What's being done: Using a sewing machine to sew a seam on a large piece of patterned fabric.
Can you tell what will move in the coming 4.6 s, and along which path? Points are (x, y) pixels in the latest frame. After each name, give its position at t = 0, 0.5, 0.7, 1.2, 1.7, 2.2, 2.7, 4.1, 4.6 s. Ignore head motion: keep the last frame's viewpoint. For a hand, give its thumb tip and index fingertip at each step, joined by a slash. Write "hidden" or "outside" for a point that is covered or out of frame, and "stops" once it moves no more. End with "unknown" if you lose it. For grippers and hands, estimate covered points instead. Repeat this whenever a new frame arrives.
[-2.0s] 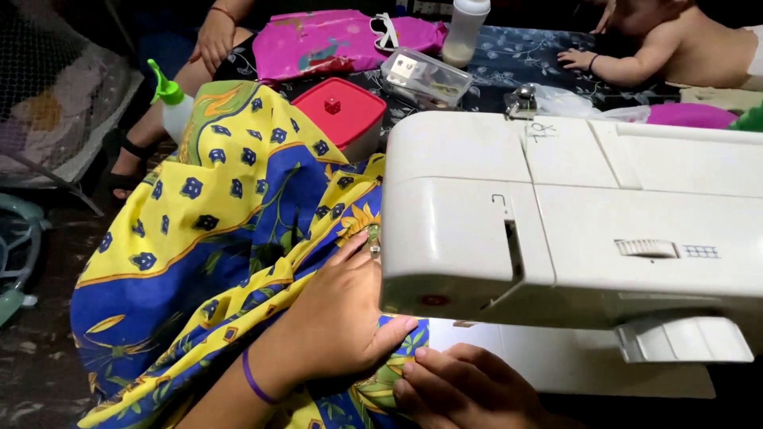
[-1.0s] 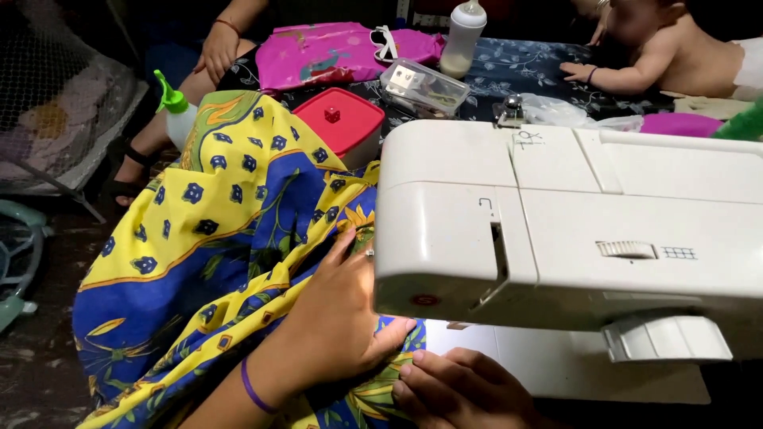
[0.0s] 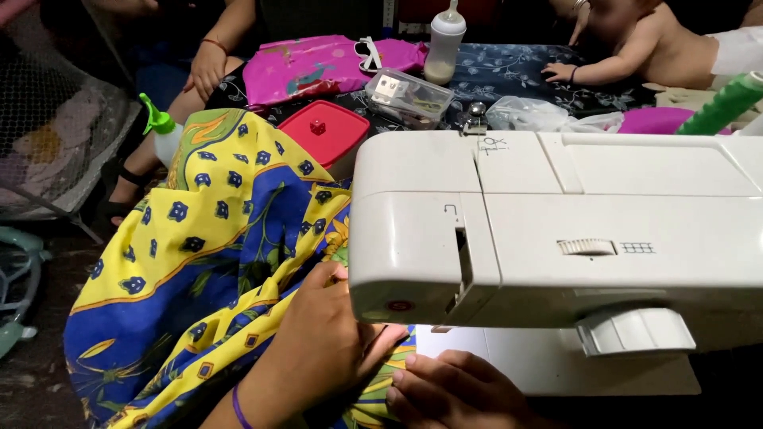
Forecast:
left hand: (406, 323)/(360, 342) (404, 321)/(361, 333) (401, 321)/(365, 327) (394, 316)/(370, 321) (385, 329)/(377, 356) (375, 338)/(372, 361) (375, 333)/(373, 359) (394, 316)/(369, 353) (390, 317)/(359, 351)

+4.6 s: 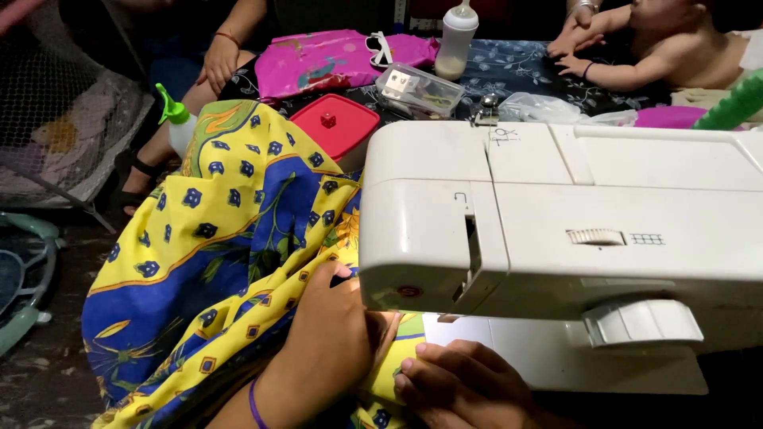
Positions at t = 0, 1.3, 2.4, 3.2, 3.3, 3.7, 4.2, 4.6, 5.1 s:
left hand: (398, 308)/(367, 340) (412, 318)/(377, 344) (412, 309)/(366, 344) (407, 309)/(367, 330) (407, 309)/(371, 325) (405, 310)/(371, 322) (400, 306)/(367, 319) (400, 304)/(365, 317) (379, 296)/(364, 310)
right hand: (411, 391)/(404, 379) (414, 396)/(400, 390) (431, 407)/(404, 387) (433, 399)/(405, 394) (433, 397)/(405, 392) (427, 398)/(407, 385) (417, 397)/(409, 387) (420, 400)/(408, 383) (421, 404)/(406, 383)

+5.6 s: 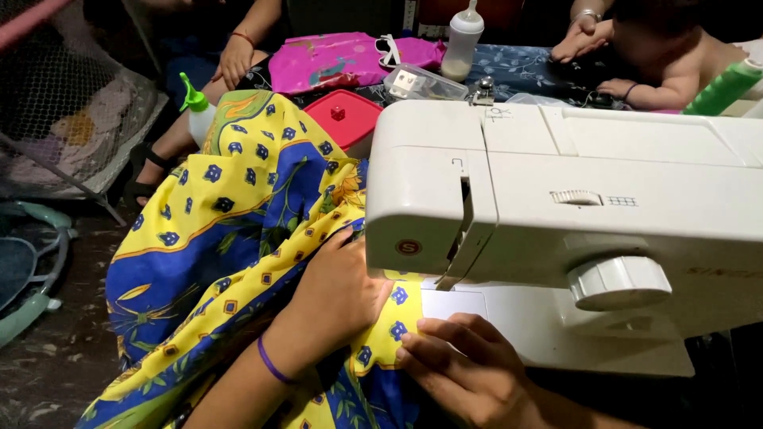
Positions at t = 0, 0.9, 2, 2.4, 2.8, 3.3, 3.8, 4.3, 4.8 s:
left hand: (389, 277)/(364, 299) (374, 276)/(382, 270) (372, 270)/(386, 257) (375, 299)/(370, 291) (387, 287)/(378, 292) (389, 285)/(401, 244) (385, 282)/(406, 233) (390, 279)/(408, 228) (402, 289)/(401, 282)
right hand: (412, 370)/(404, 355) (416, 370)/(403, 357) (418, 392)/(396, 366) stops

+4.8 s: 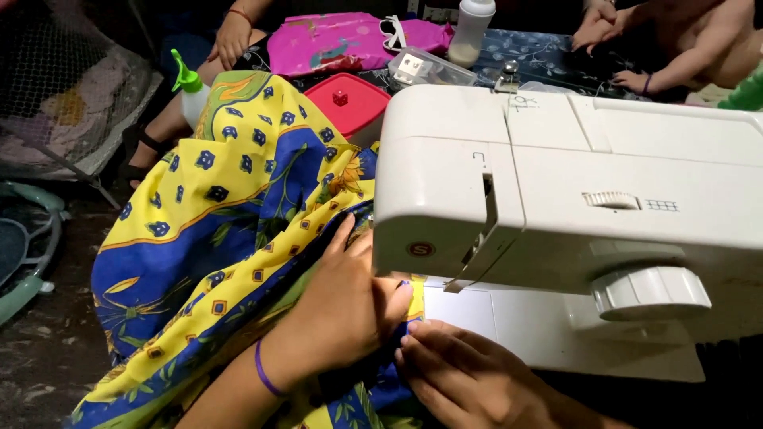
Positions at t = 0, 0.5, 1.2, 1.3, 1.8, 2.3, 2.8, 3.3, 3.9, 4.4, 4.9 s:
left hand: (408, 287)/(406, 278) (408, 291)/(404, 284) (409, 290)/(405, 283) (408, 289)/(410, 273) (405, 285)/(411, 225) (407, 273)/(419, 222) (409, 268)/(422, 219) (409, 286)/(408, 284) (403, 281)/(420, 235) (395, 277)/(418, 231) (397, 277)/(416, 225)
right hand: (424, 390)/(401, 362) (426, 394)/(401, 363) (423, 388)/(401, 358) (425, 389)/(403, 357) (426, 388)/(402, 353) (431, 391)/(405, 351) (431, 391)/(407, 348) (434, 378)/(406, 346) stops

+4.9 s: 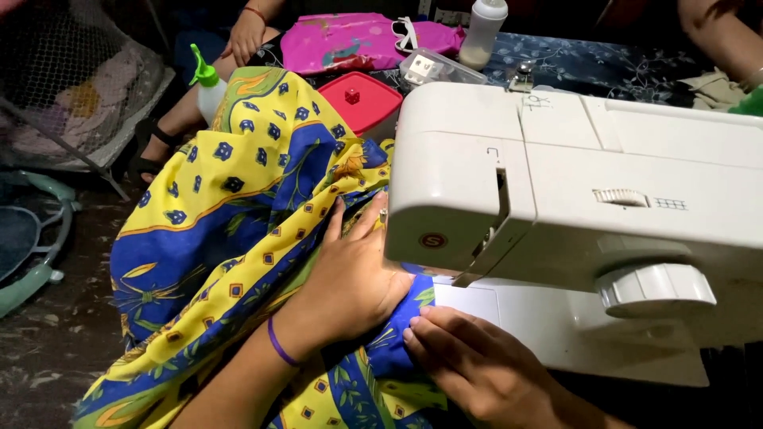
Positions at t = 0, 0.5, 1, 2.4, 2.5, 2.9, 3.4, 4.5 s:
left hand: (405, 272)/(425, 222) (415, 285)/(413, 269) (415, 281)/(422, 251) (416, 263)/(427, 221) (414, 263)/(428, 221) (414, 261)/(425, 216) (416, 265)/(419, 217) (394, 271)/(406, 213)

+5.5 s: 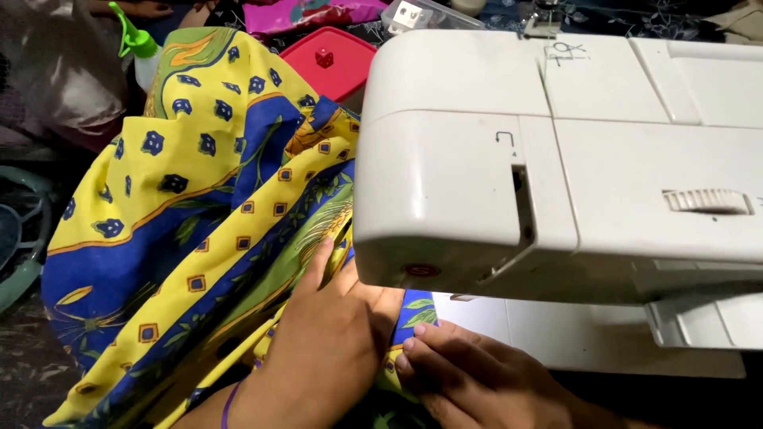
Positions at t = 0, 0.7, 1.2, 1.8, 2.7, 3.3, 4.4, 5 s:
left hand: (384, 320)/(397, 294) (378, 325)/(376, 335) (372, 313)/(368, 334) (369, 298)/(363, 319) (372, 276)/(374, 274) (365, 274)/(377, 261) (357, 265)/(385, 240) (373, 278)/(385, 246)
right hand: (427, 378)/(405, 359) (424, 375)/(403, 361) (428, 382)/(404, 364) (425, 380)/(406, 366) (423, 390)/(404, 371) (429, 395)/(403, 370) (434, 403)/(404, 370) (438, 403)/(406, 370)

